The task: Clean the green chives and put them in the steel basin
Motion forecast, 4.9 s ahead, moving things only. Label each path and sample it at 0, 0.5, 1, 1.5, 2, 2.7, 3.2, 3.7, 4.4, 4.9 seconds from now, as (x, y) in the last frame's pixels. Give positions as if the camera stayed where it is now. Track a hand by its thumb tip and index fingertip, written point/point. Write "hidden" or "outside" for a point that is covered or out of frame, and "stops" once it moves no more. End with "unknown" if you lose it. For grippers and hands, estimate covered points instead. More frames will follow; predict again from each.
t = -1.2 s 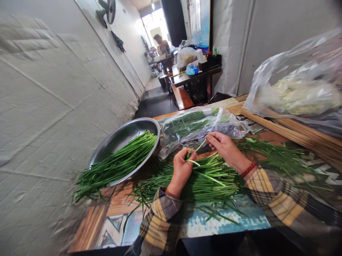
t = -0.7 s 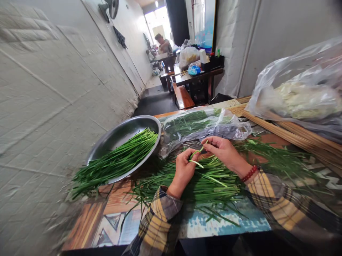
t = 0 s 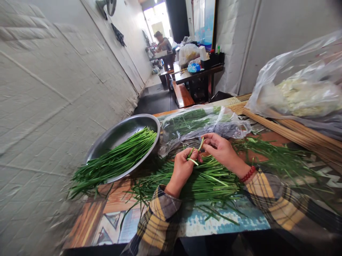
small bunch of green chives: (191, 156) (192, 156) (192, 155) (189, 152) (190, 152) (192, 153) (191, 154) (191, 153) (191, 152) (184, 149)
left hand: (199, 151)/(201, 161) (199, 152)/(201, 157) (198, 154)/(200, 155) (194, 150)/(195, 155) (195, 150)/(196, 156) (197, 152)/(196, 158) (197, 152)/(197, 157) (197, 151)/(196, 157) (196, 151)/(197, 156) (190, 146)/(192, 150)
right hand: (203, 145)/(201, 139) (206, 145)/(205, 139) (199, 151)/(199, 152) (211, 139)/(210, 140) (200, 149)/(200, 151) (203, 149)/(198, 148) (199, 150)/(199, 151) (205, 142)/(206, 142) (206, 142)/(204, 144) (210, 144)/(207, 147)

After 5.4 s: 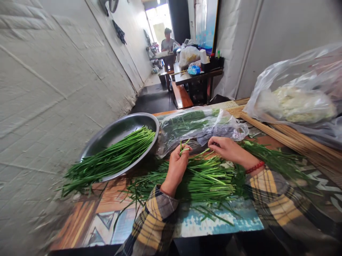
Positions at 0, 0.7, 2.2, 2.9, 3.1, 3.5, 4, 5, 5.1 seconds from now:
small bunch of green chives: (182, 149) (191, 154) (191, 152) (188, 153) (189, 154) (191, 153) (189, 156) (187, 153) (188, 153)
left hand: (189, 146)/(190, 151) (196, 154)/(198, 160) (196, 150)/(199, 158) (194, 151)/(196, 159) (194, 151)/(196, 159) (197, 151)/(198, 160) (198, 156)/(198, 161) (191, 151)/(193, 158) (193, 151)/(194, 159)
right hand: (210, 146)/(208, 149) (210, 147)/(210, 145) (209, 151)/(212, 149) (217, 127)/(225, 136) (214, 140)/(219, 147) (210, 151)/(210, 143) (209, 150)/(210, 151) (225, 132)/(224, 142) (213, 139)/(213, 139)

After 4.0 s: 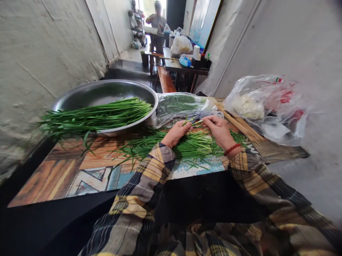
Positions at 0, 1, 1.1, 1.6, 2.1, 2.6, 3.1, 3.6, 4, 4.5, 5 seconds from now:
left hand: (194, 123)/(191, 129) (187, 121)/(186, 128) (188, 121)/(187, 128) (191, 124)/(190, 130) (192, 125)/(190, 131) (189, 121)/(187, 128) (188, 120)/(188, 126) (189, 121)/(189, 126) (189, 118)/(189, 124) (189, 120)/(187, 125) (188, 119)/(190, 121)
right hand: (203, 119)/(202, 121) (213, 110)/(210, 118) (205, 114)/(203, 116) (199, 121)/(197, 123) (210, 115)/(209, 119) (203, 137)/(203, 138) (202, 136)/(202, 137) (205, 133)/(204, 135) (199, 113)/(195, 117) (196, 115)/(192, 118) (194, 117)/(190, 118)

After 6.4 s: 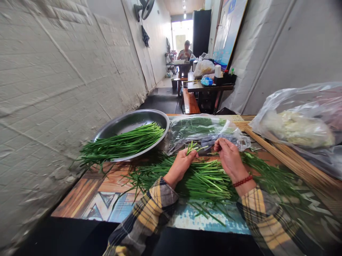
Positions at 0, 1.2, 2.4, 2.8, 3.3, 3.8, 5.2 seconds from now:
left hand: (197, 150)/(197, 158) (203, 153)/(202, 158) (200, 153)/(200, 155) (195, 149)/(193, 150) (196, 148)/(198, 152) (203, 154)/(205, 158) (194, 147)/(197, 151)
right hand: (219, 139)/(217, 145) (206, 147)/(205, 148) (212, 143)/(210, 145) (212, 155)/(210, 158) (210, 151)/(209, 154) (208, 147)/(207, 150) (211, 144)/(208, 146)

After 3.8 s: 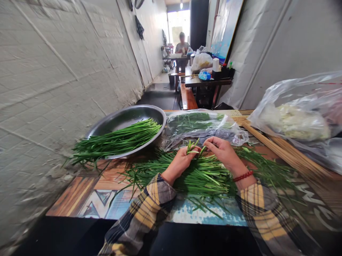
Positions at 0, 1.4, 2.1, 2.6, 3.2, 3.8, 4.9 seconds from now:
small bunch of green chives: (191, 149) (182, 145) (191, 150) (187, 147) (188, 146) (192, 148) (192, 148)
left hand: (200, 150)/(202, 153) (191, 143)/(195, 146) (200, 152)/(198, 154) (197, 148)/(195, 150) (197, 147)/(195, 149) (200, 149)/(197, 154) (200, 149)/(197, 155)
right hand: (205, 143)/(204, 146) (208, 139)/(205, 141) (206, 140)/(203, 141) (200, 156)/(199, 157) (198, 152)/(196, 152) (200, 147)/(200, 149) (211, 140)/(208, 141)

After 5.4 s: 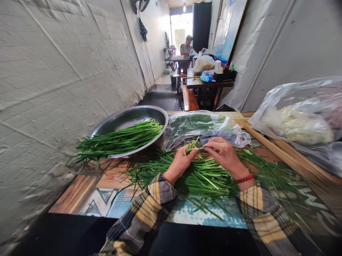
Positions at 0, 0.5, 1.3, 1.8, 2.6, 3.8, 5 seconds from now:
left hand: (200, 149)/(198, 153) (201, 150)/(199, 155) (197, 148)/(196, 151) (201, 152)/(199, 154) (206, 153)/(205, 156) (194, 150)/(196, 154) (197, 149)/(195, 156)
right hand: (205, 148)/(202, 149) (206, 143)/(204, 145) (200, 151)/(200, 151) (208, 143)/(208, 143) (206, 144)/(203, 143) (202, 141)/(203, 146) (207, 139)/(206, 141)

